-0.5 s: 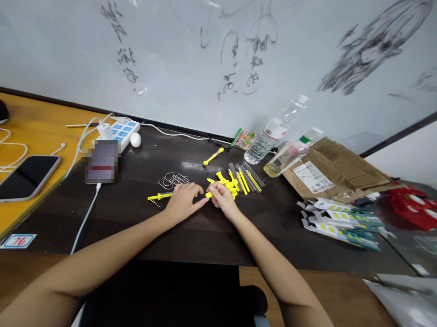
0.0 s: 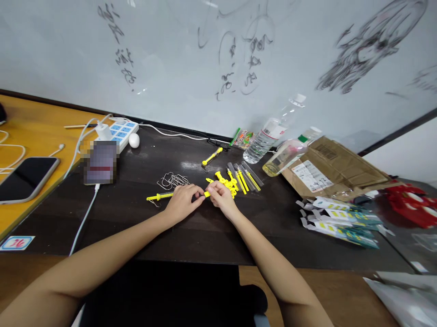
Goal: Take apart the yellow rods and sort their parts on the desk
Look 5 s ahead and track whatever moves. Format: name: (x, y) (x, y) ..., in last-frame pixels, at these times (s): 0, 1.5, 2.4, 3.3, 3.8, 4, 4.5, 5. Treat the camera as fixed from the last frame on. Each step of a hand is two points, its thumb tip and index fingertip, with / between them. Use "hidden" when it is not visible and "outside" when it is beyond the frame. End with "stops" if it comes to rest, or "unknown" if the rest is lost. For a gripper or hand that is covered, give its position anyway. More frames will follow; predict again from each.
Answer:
yellow rod with spring: (169, 194) (167, 195) (170, 194) (182, 194) (203, 191) stops
yellow end cap: (207, 193) (213, 186) hidden hidden hidden hidden hidden hidden
clear plastic tube: hidden hidden (191, 192) (200, 195) (214, 186) (218, 184) stops
metal wire hook: (154, 203) (154, 203) hidden hidden hidden hidden hidden (173, 221)
left hand: (245, 192)/(245, 191) (240, 188)/(241, 190) (233, 189)/(233, 184) (243, 193)/(247, 187) (243, 190)/(246, 184) (243, 190)/(247, 185) stops
right hand: (250, 182)/(252, 186) (257, 182)/(253, 177) (270, 180)/(269, 180) (252, 192)/(251, 184) (268, 176)/(269, 176) (273, 173)/(275, 175) (275, 171)/(277, 175) (278, 170)/(279, 174)

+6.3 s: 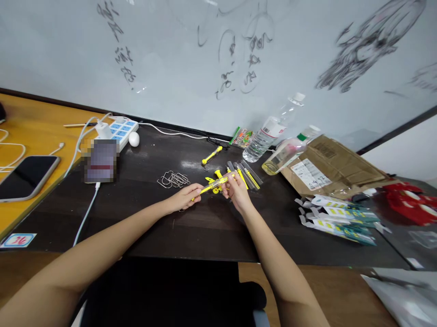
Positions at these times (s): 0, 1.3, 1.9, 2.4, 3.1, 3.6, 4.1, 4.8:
yellow rod with spring: (206, 189) (204, 188) (204, 189) (200, 190) (199, 193) (197, 195) (198, 190) (195, 194)
clear plastic tube: (221, 181) (224, 177) (243, 169) (257, 168) (258, 174) stops
short yellow plastic stem: hidden hidden hidden hidden hidden (215, 183) (213, 191) (208, 194)
right hand: (271, 170)/(269, 174) (266, 173)/(262, 170) (288, 164)/(285, 163) (299, 170)/(302, 164) (283, 168)/(277, 168) (254, 183)/(253, 189) (251, 186)/(249, 186) (250, 185)/(254, 193)

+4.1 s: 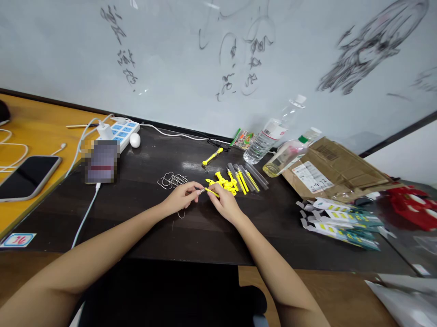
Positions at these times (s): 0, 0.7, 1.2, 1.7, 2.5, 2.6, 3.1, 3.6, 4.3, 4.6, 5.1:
yellow rod with spring: (197, 191) (195, 195) (195, 194) (191, 192) (196, 202) (197, 201) (209, 196) (195, 184) (200, 191) (201, 193) (204, 199)
short yellow plastic stem: (213, 193) (208, 196) (214, 197) (231, 184) hidden hidden hidden hidden hidden hidden hidden
metal wire hook: (182, 214) hidden hidden hidden (188, 221) (188, 219) hidden hidden hidden hidden hidden
left hand: (243, 186)/(246, 184) (243, 190)/(247, 189) (242, 189)/(246, 186) (238, 186)/(244, 181) (246, 191)/(248, 179) (245, 191)/(248, 179) (247, 196)/(248, 194) (245, 185)/(240, 189) (244, 189)/(242, 185) (244, 189)/(246, 189) (244, 194)/(244, 197)
right hand: (251, 187)/(249, 188) (250, 186)/(254, 195) (252, 184)/(259, 194) (271, 178)/(269, 178) (248, 189)/(246, 187) (250, 188)/(249, 186) (261, 178)/(264, 180) (240, 202)/(244, 199) (250, 189)/(246, 196) (250, 188)/(245, 197) (250, 187)/(253, 196)

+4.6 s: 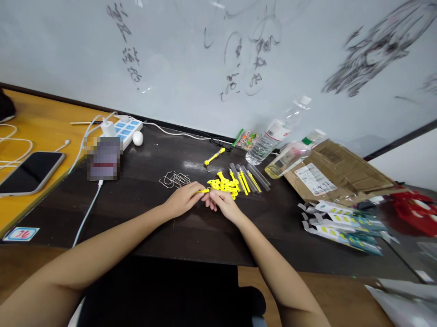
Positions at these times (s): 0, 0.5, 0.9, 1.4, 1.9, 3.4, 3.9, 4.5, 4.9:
yellow rod with spring: (203, 191) (206, 197) (203, 196) (204, 199) (206, 199) (206, 196) (205, 201) (204, 203) (217, 233)
metal wire hook: hidden hidden (207, 203) (207, 207) hidden hidden hidden hidden (214, 191)
left hand: (246, 188)/(248, 189) (246, 194)/(246, 197) (252, 212)/(241, 196) (252, 209)/(240, 199) (252, 204)/(245, 200) (252, 198)/(245, 198) (254, 207)/(242, 203) (253, 209)/(246, 205) (260, 227)/(247, 223)
right hand: (252, 188)/(246, 197) (252, 187)/(255, 195) (251, 184)/(253, 190) (248, 188)/(251, 194) (250, 187)/(251, 196) (252, 184)/(253, 193) (250, 186)/(248, 197) (249, 190)/(251, 199) (258, 180)/(261, 191)

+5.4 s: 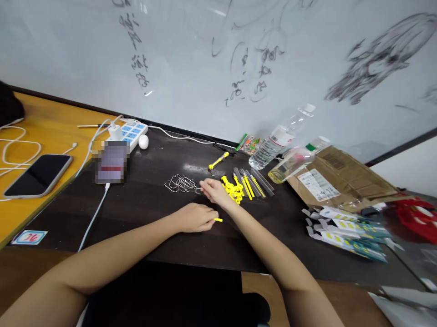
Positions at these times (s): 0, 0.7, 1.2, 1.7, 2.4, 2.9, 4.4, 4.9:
yellow rod with spring: (216, 219) (214, 208) (220, 189) (219, 190) (206, 184) (198, 186) (261, 174) (263, 183)
small yellow ring cap: hidden hidden (212, 190) (211, 191) (210, 194) (230, 181) hidden hidden
left hand: (256, 216)/(254, 216) (255, 203)/(256, 203) (251, 193)/(250, 185) (252, 191)/(250, 193) (239, 171)/(237, 176) (237, 173)/(239, 178) (248, 182)/(248, 179) (249, 186)/(251, 191)
right hand: (242, 176)/(246, 185) (255, 187)/(253, 189) (273, 177)/(274, 177) (267, 181)/(266, 182) (249, 197)/(251, 195) (273, 181)/(271, 176) (309, 177)/(307, 176) (273, 170)/(272, 166)

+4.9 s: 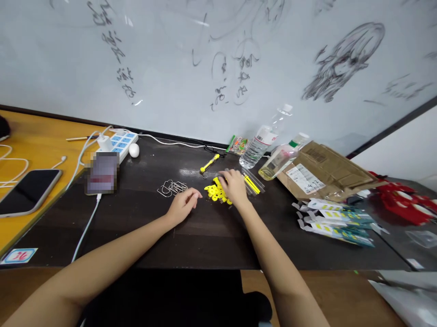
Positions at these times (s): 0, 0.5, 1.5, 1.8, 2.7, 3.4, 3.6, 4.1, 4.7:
yellow rod with cap and hook: (210, 163) (209, 163) (182, 188) (189, 201) (191, 209) (189, 198) (187, 201) (183, 204) (183, 205)
left hand: (239, 189)/(242, 193) (241, 191)/(244, 195) (227, 175)/(230, 175) (236, 187)/(242, 189) (242, 201)/(243, 187) (239, 194)/(246, 188) (238, 194)/(244, 189) (241, 196)/(240, 195) (240, 195)/(240, 195)
right hand: (263, 171)/(262, 167) (242, 164)/(243, 163) (227, 212)/(224, 206) (261, 180)/(256, 179) (249, 181)/(256, 190) (250, 182)/(255, 193) (248, 184)/(253, 192) (248, 190)/(249, 197) (249, 193)/(252, 194)

